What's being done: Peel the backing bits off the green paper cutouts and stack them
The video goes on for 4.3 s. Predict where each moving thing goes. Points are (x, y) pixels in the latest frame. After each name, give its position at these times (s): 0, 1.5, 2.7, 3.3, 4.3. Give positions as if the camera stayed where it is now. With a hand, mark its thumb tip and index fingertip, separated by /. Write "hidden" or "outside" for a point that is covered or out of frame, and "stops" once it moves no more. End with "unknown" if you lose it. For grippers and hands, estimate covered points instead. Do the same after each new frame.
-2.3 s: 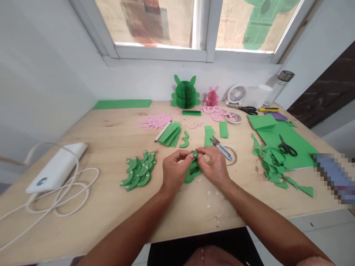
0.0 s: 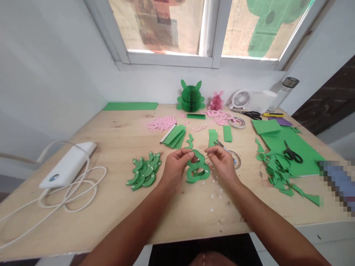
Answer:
green wavy paper cutout: (198, 160) (193, 150) (194, 150) (193, 149) (197, 152)
right hand: (208, 153)/(206, 152) (213, 153)/(209, 154) (199, 159)/(199, 159) (201, 157)/(201, 158) (201, 161)/(200, 162)

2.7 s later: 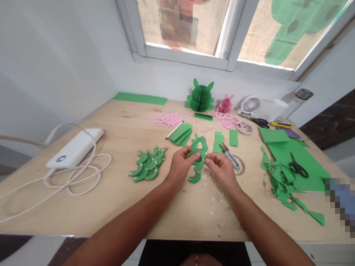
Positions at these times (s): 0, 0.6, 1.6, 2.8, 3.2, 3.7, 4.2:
left hand: (201, 154)/(200, 154) (204, 158)/(200, 149) stops

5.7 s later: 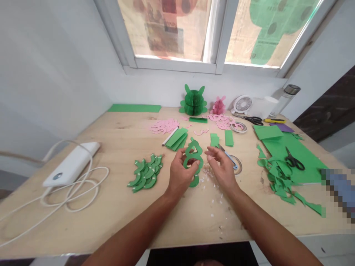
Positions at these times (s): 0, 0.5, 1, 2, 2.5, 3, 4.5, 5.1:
green wavy paper cutout: (195, 153) (201, 156) (203, 158) (204, 160) (204, 162) (205, 163) (199, 163) (200, 164)
left hand: (200, 161)/(193, 152) (204, 165)/(203, 153) (191, 152)/(197, 153) (203, 163)/(200, 162) (205, 163)/(202, 165) (204, 164)/(203, 167) (198, 158)/(198, 163) (199, 161)/(200, 161)
right hand: (208, 158)/(207, 149) (207, 157)/(206, 158) (208, 157)/(208, 157) (208, 157)/(207, 156) (206, 158)/(206, 158) (208, 157)/(209, 157) (201, 164)/(203, 166) (207, 163)/(205, 165)

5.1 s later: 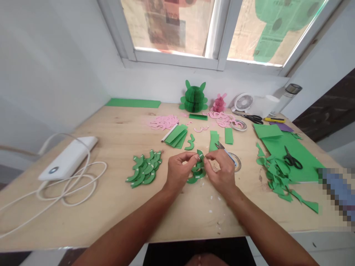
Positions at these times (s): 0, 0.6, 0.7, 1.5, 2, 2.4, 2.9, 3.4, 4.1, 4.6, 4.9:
green wavy paper cutout: (200, 160) (201, 162) (201, 162) (202, 162) (201, 161) (200, 161) (201, 162) (201, 161) (200, 155) (201, 154) (199, 153)
right hand: (207, 160)/(205, 162) (207, 160)/(205, 162) (207, 160)/(206, 162) (208, 160)/(205, 162) (207, 160)/(205, 162) (207, 159)/(206, 161) (207, 161)/(205, 164) (215, 154)/(212, 152) (204, 159)/(203, 150) (205, 159)/(206, 146) (210, 156)/(209, 154)

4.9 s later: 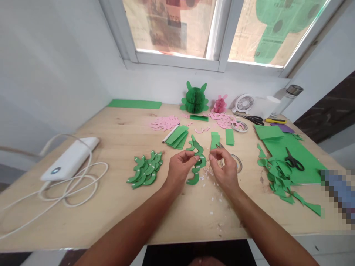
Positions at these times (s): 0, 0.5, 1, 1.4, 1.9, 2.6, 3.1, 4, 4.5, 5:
right hand: (211, 157)/(210, 155) (206, 161)/(206, 165) (207, 162)/(207, 165) (208, 163)/(207, 165) (208, 164)/(207, 165) (208, 163)/(206, 165) (206, 161)/(206, 165) stops

